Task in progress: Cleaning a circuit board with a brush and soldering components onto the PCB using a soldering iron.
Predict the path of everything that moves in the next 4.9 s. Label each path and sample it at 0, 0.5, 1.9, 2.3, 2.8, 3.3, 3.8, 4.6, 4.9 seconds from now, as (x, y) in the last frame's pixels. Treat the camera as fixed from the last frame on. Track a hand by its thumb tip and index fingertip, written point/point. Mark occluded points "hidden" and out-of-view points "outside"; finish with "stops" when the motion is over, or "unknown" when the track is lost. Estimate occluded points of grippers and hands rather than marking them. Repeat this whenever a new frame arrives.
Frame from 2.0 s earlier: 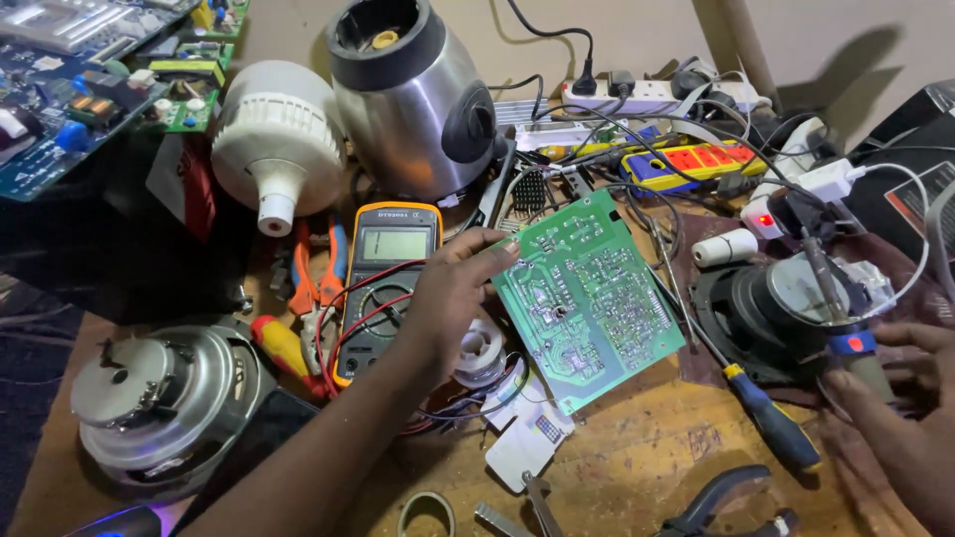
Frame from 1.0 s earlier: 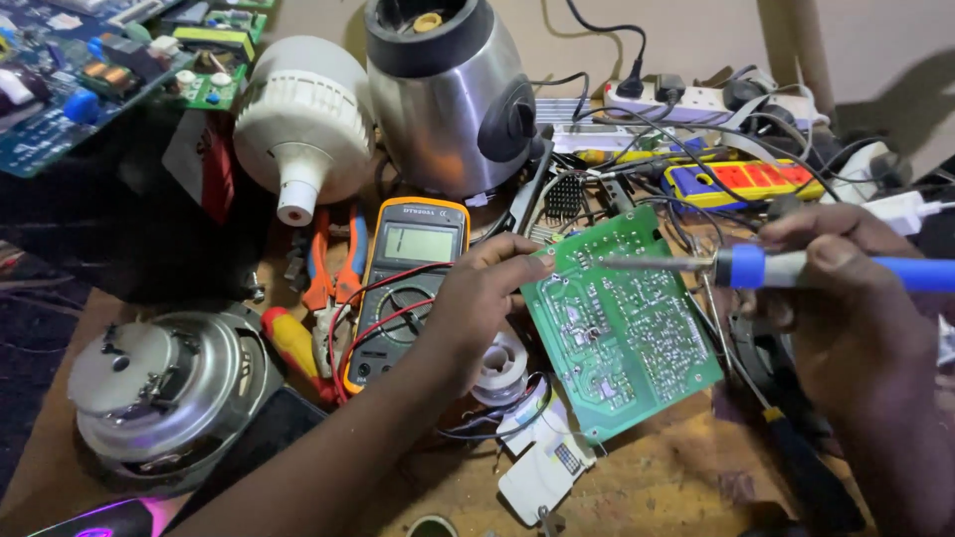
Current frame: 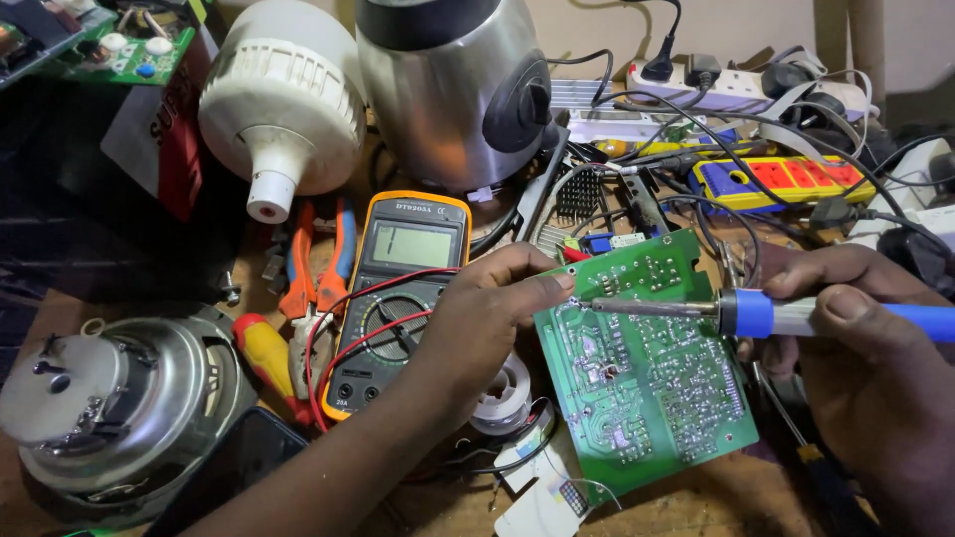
blue-handled soldering iron: (779, 315) (769, 364) (767, 354) (767, 331) (772, 327) (777, 324) (779, 327) (820, 305) (811, 308)
right hand: (831, 301)/(778, 291) (803, 390)/(762, 387) (804, 373)/(767, 370) (819, 335)/(779, 323) (828, 324)/(780, 304) (832, 318)/(782, 299) (835, 316)/(779, 301) (886, 294)/(831, 285) (873, 296)/(816, 286)

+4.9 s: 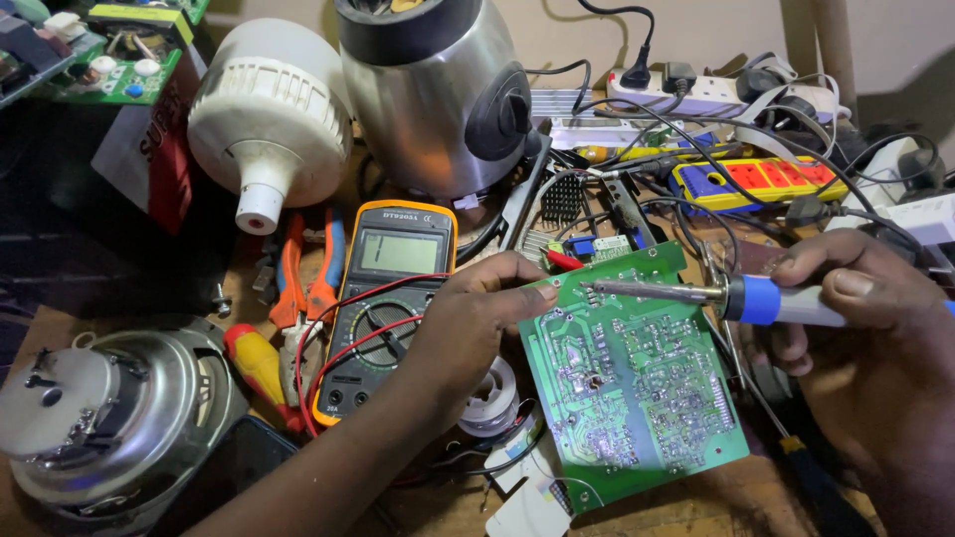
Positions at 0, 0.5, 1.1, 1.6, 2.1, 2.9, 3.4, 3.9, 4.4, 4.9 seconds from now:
blue-handled soldering iron: (782, 301) (778, 300) (780, 300) (785, 299) (790, 298) (805, 293) (813, 280) (804, 280) (779, 286) (757, 310)
green circuit board: (631, 376) (631, 376) (630, 377) (630, 381) (636, 384) (649, 386) stops
thin solder wire: (580, 483) (580, 483) (580, 483) (580, 483) (580, 483) (580, 483) (575, 422) (570, 370) (566, 325) (560, 331)
left hand: (555, 295)/(547, 296) (556, 294)/(547, 296) (558, 295)/(549, 304) (556, 294)/(549, 309) (550, 291)/(545, 308) (526, 331)/(545, 354) (548, 497)/(578, 506) (545, 504)/(576, 508) (548, 321)/(565, 305) (527, 334)/(549, 322)
right hand: (838, 288)/(787, 281) (838, 285)/(786, 279) (842, 284)/(785, 279) (848, 281)/(791, 278) (854, 283)/(798, 281) (878, 281)/(811, 270) (882, 268)/(812, 258) (875, 267)/(812, 258) (835, 272)/(780, 264) (795, 289)/(756, 293)

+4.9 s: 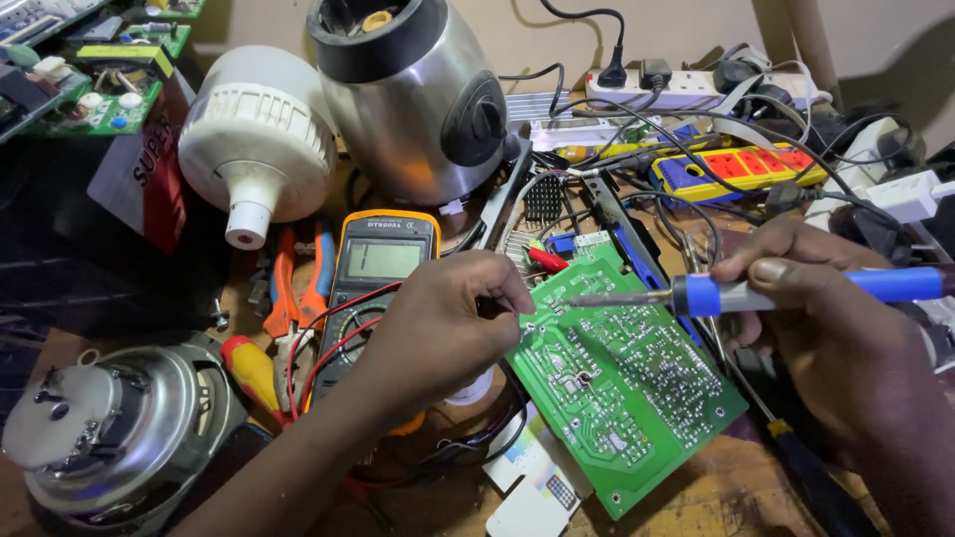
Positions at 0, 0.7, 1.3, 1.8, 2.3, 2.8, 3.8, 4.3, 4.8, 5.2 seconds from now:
blue-handled soldering iron: (725, 295) (698, 311) (694, 313) (690, 315) (689, 317) (688, 318) stops
left hand: (505, 331)/(526, 318) (506, 342)/(523, 343) stops
right hand: (759, 273)/(724, 280) (727, 290)/(693, 299) (725, 293)/(693, 302) (719, 294)/(689, 306) (719, 294)/(687, 303) (719, 294)/(683, 304) (717, 295)/(682, 305) (712, 296)/(682, 313) (709, 304)/(682, 316) (706, 306)/(676, 316)

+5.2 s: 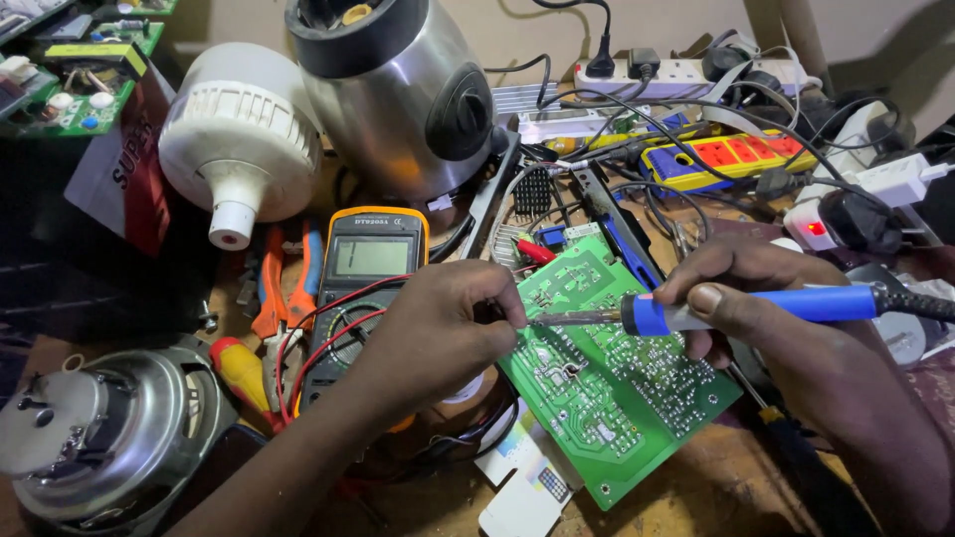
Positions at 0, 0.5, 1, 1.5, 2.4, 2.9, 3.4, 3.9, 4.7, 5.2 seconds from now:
blue-handled soldering iron: (673, 315) (698, 296) (677, 310) (677, 310) (681, 305) (670, 308) (672, 312) (672, 314) (671, 315) (670, 305)
thin solder wire: (522, 328) (521, 324) (514, 322) (510, 316) (507, 308) (505, 311) (503, 311) (505, 309) (509, 321) (513, 326)
left hand: (497, 337)/(518, 336) (499, 336)/(508, 333) (492, 332)/(503, 328) (486, 324)/(504, 317) (483, 320)/(497, 311) (481, 320)/(496, 313) (480, 322)/(494, 313) (480, 321)/(495, 312) (483, 326)/(497, 325) (478, 335)/(497, 332)
right hand: (693, 295)/(664, 306) (731, 278)/(695, 277) (707, 287)/(673, 301) (705, 287)/(675, 305) (710, 284)/(677, 291) (701, 288)/(667, 302) (701, 291)/(667, 301) (701, 297)/(670, 302) (700, 301)/(672, 304) (698, 287)/(667, 296)

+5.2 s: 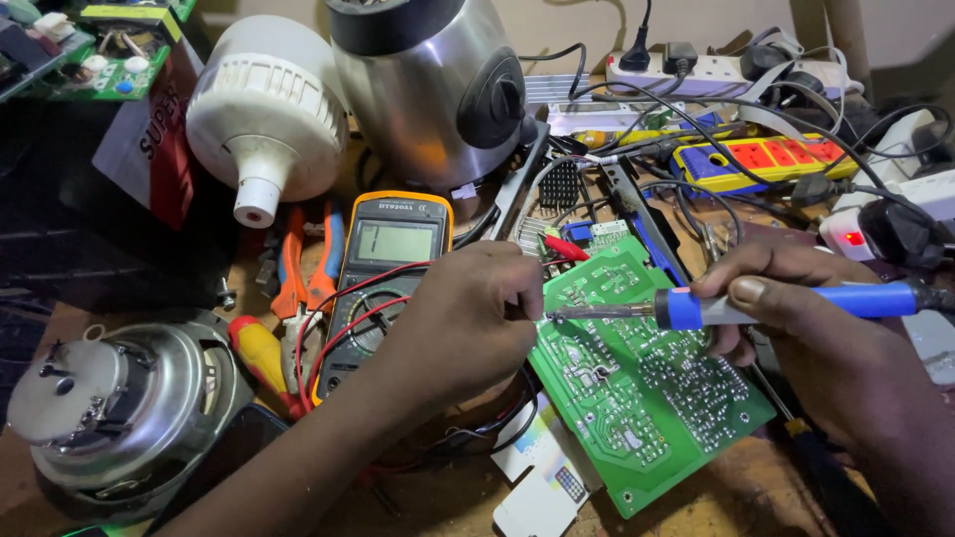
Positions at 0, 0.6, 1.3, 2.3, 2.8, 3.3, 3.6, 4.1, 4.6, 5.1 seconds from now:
left hand: (505, 328)/(525, 326) (507, 323)/(535, 330) (508, 324)/(540, 334) (513, 318)/(534, 308) stops
right hand: (738, 291)/(702, 299) (745, 288)/(706, 294) (744, 287)/(706, 295) (745, 294)/(707, 305) (746, 305)/(709, 317) (740, 305)/(704, 322) (751, 294)/(709, 305) (750, 298)/(713, 309) (750, 298)/(713, 309) (743, 301)/(707, 318)

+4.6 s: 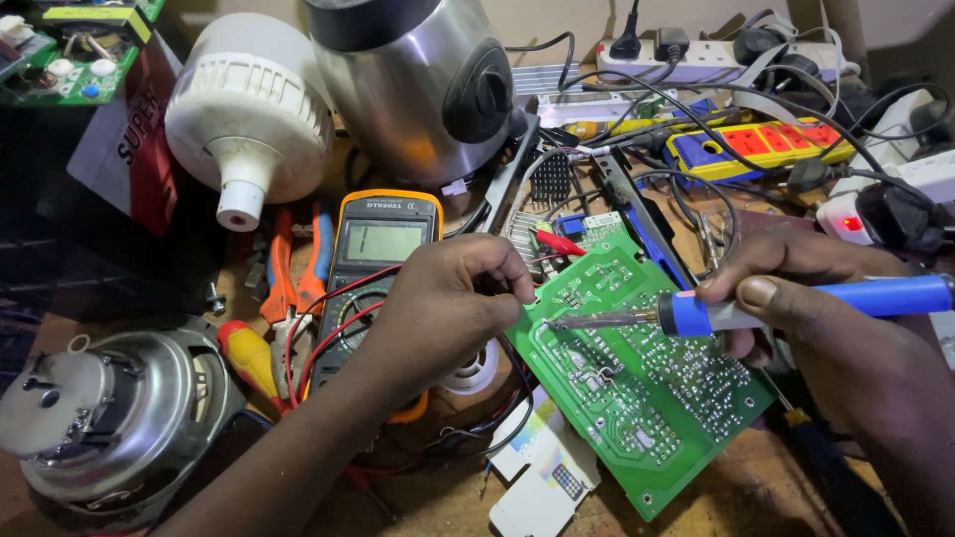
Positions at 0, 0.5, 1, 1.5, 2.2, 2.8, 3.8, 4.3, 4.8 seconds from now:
blue-handled soldering iron: (712, 313) (705, 316) (706, 317) (704, 320) (703, 347) (706, 351) (708, 337) (710, 339) (731, 312)
right hand: (745, 288)/(707, 301) (737, 292)/(702, 310) (741, 292)/(702, 310) (737, 297)/(702, 313) (726, 351)/(692, 357) (724, 370)/(696, 372) (736, 348)/(702, 361) (737, 346)/(705, 366) (771, 310)/(735, 319)

